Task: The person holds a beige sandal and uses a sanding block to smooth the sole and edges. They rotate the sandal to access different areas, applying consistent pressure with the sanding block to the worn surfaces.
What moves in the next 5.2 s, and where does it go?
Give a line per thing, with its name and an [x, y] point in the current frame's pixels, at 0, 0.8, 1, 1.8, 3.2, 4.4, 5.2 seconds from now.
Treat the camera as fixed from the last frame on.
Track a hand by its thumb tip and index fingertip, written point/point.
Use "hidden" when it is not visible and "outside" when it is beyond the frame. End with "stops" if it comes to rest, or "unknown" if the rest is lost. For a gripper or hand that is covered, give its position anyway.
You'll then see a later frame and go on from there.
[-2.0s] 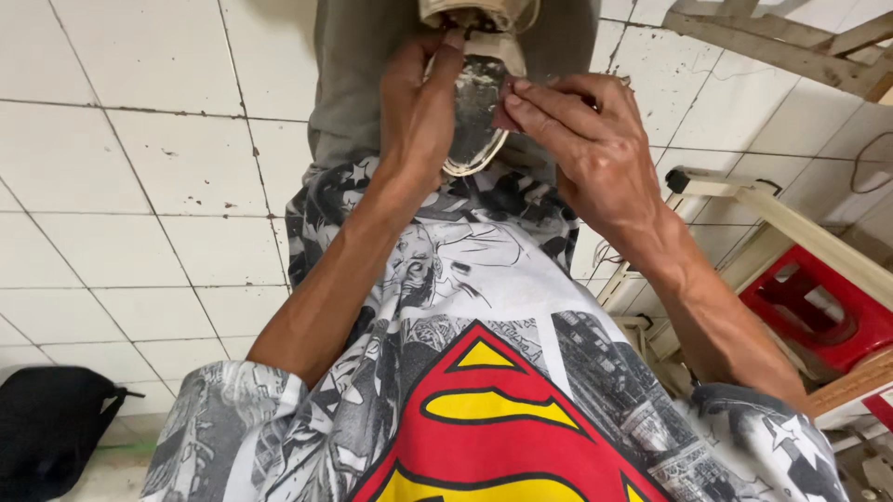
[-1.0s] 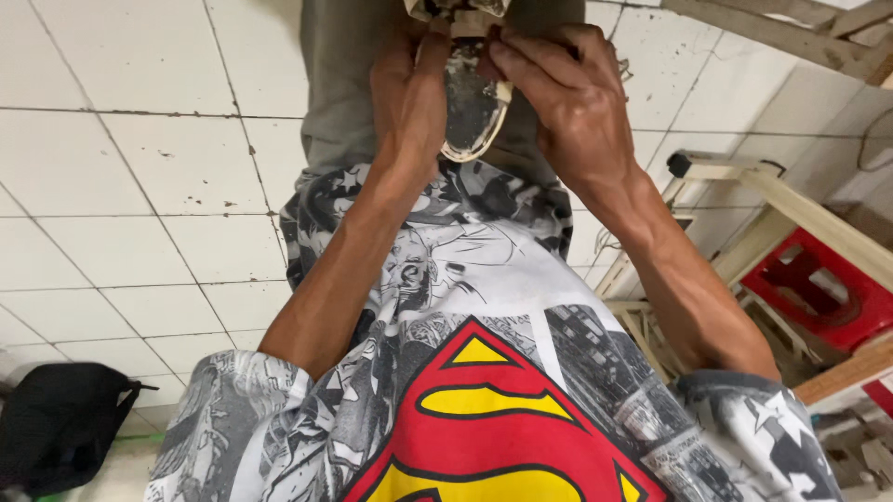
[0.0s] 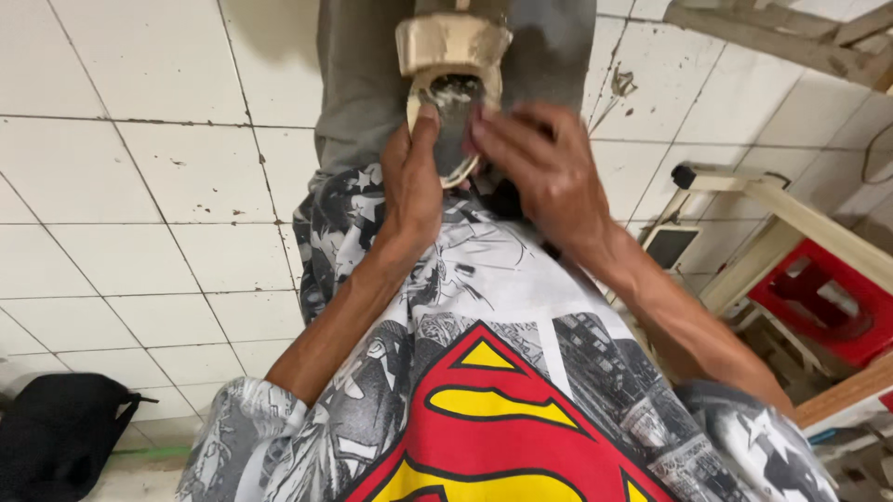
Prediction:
worn beige sandal: [453, 81] [454, 79] [448, 77] [448, 80] [448, 82] [484, 44] [484, 30]
maroon sanding block: [476, 128] [485, 91] [478, 129] [476, 141] [481, 105] [629, 84] [519, 113]
left hand: [427, 112]/[453, 136] [422, 124]/[439, 142] [421, 115]/[442, 134] [420, 119]/[445, 138] [422, 126]/[442, 138] [480, 112]/[489, 98] [472, 83]/[488, 112]
right hand: [502, 151]/[479, 129] [515, 123]/[488, 104] [504, 149]/[477, 130] [504, 161]/[481, 139] [516, 132]/[487, 114] [638, 113]/[633, 82] [545, 145]/[525, 133]

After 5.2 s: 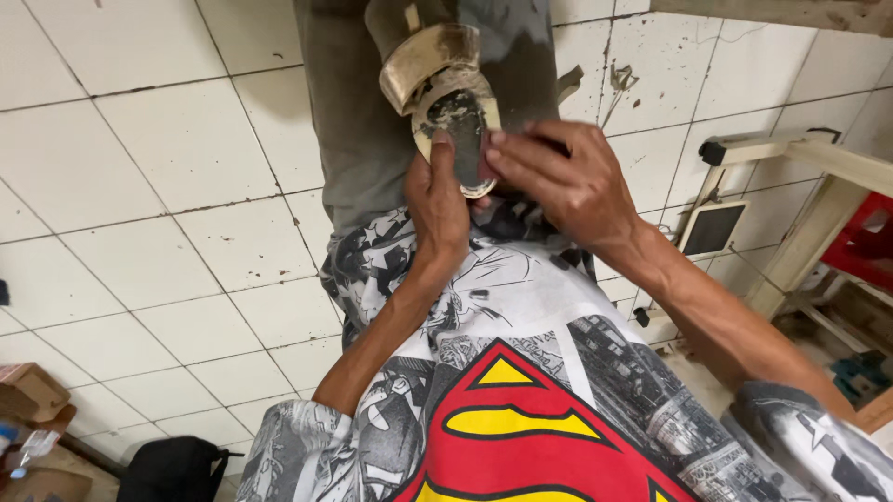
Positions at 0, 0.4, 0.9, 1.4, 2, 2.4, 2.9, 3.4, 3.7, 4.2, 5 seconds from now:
worn beige sandal: [444, 92] [444, 89] [435, 80] [429, 83] [420, 92] [433, 95] [426, 100] [431, 90] [427, 82] [432, 82] [506, 78]
maroon sanding block: [490, 155] [485, 141] [485, 125] [480, 155] [470, 175] [481, 108] [467, 173] [474, 150] [473, 169] [482, 156] [658, 120]
left hand: [442, 138]/[465, 158] [435, 136]/[456, 149] [433, 134]/[459, 154] [433, 136]/[453, 138] [429, 145]/[449, 153] [425, 147]/[452, 163] [423, 148]/[447, 165] [425, 140]/[450, 157] [426, 134]/[452, 147] [428, 135]/[452, 141] [582, 137]/[583, 125]
right hand: [518, 179]/[501, 170] [504, 170]/[486, 154] [512, 175]/[490, 149] [504, 178]/[482, 161] [497, 197]/[478, 184] [503, 148]/[482, 136] [493, 185]/[471, 178] [504, 169]/[479, 157] [500, 176]/[479, 167] [517, 175]/[493, 160] [599, 171]/[665, 93]

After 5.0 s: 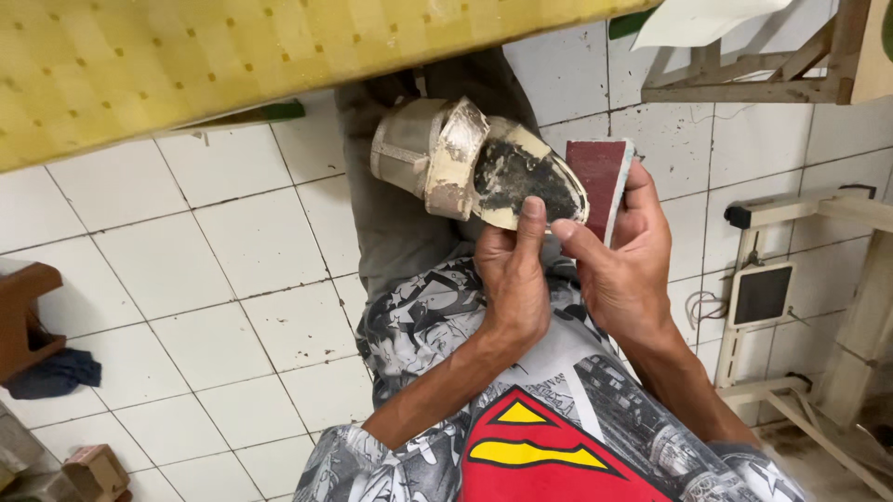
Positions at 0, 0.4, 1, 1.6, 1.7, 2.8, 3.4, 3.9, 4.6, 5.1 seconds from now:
worn beige sandal: [477, 167] [514, 178] [490, 221] [399, 137] [392, 134] [399, 138] [402, 137] [408, 129] [394, 149] [364, 134]
maroon sanding block: [597, 185] [656, 119] [574, 42] [378, 37] [384, 24] [303, 36] [307, 21] [303, 16] outside outside
left hand: [537, 202]/[539, 194] [566, 385]/[575, 335] [493, 243]/[501, 201] [407, 132]/[395, 155] [397, 124]/[394, 154] [387, 115]/[402, 138] [396, 118]/[402, 143] [398, 112]/[411, 133] [388, 153]/[403, 147] [361, 139]/[382, 131]
right hand: [557, 226]/[601, 166] [635, 174]/[652, 84] [571, 115]/[542, 27] [383, 66]/[368, 30] [385, 61]/[377, 12] [318, 57]/[314, 39] [317, 66]/[318, 45] [300, 55]/[304, 47] outside [353, 22]/outside

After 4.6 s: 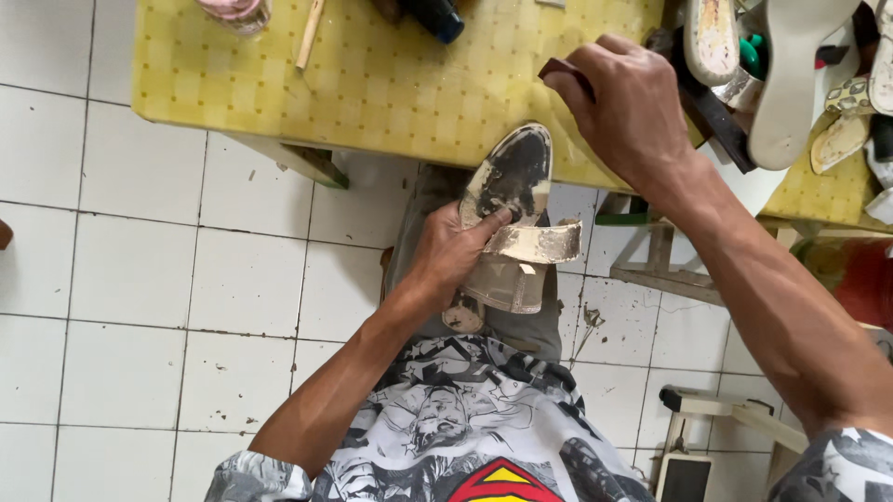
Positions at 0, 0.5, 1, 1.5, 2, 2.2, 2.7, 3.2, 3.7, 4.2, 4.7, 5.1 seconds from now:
worn beige sandal: [508, 223] [498, 206] [503, 218] [496, 219] stops
maroon sanding block: [564, 75] [574, 126] [567, 154] [553, 177] [551, 127] [557, 170] [558, 159] [562, 145] [556, 189] [554, 128] [547, 162] [543, 121]
left hand: [508, 223]/[510, 225] [499, 207]/[507, 209] [493, 196]/[488, 224] [482, 196]/[482, 224] [480, 198]/[478, 229] [482, 199]/[471, 233] [483, 201]/[484, 231] [482, 204]/[489, 226] [481, 200]/[484, 225] [479, 201]/[485, 223] [481, 206]/[489, 229] [483, 203]/[492, 225]
right hand: [535, 95]/[559, 104] [546, 144]/[579, 124] [542, 154]/[564, 159] [546, 169]/[564, 174] [531, 133]/[555, 149] [538, 162]/[557, 165] [533, 154]/[554, 160] [544, 160]/[564, 164] [547, 183]/[562, 187] [533, 135]/[553, 137] [527, 157]/[548, 163] [526, 127]/[551, 143]

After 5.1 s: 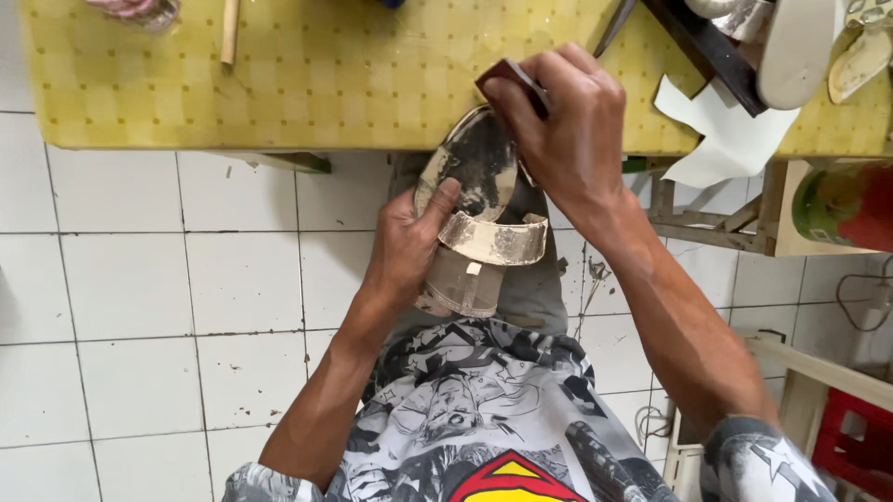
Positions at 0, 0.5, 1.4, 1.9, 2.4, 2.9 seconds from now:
worn beige sandal: [473, 212] [473, 218] [472, 214] [460, 222] [453, 217] [449, 223]
maroon sanding block: [513, 86] [514, 130] [519, 145] [591, 137] [530, 141] [533, 168]
left hand: [457, 191]/[472, 211] [456, 190]/[470, 210] [453, 191]/[469, 204] [450, 198]/[462, 203] [445, 196]/[453, 212] [446, 195]/[455, 213]
right hand: [495, 97]/[526, 111] [481, 129]/[508, 131] [500, 141]/[524, 142] [561, 139]/[587, 146] [509, 158]/[528, 146] [514, 168]/[534, 161]

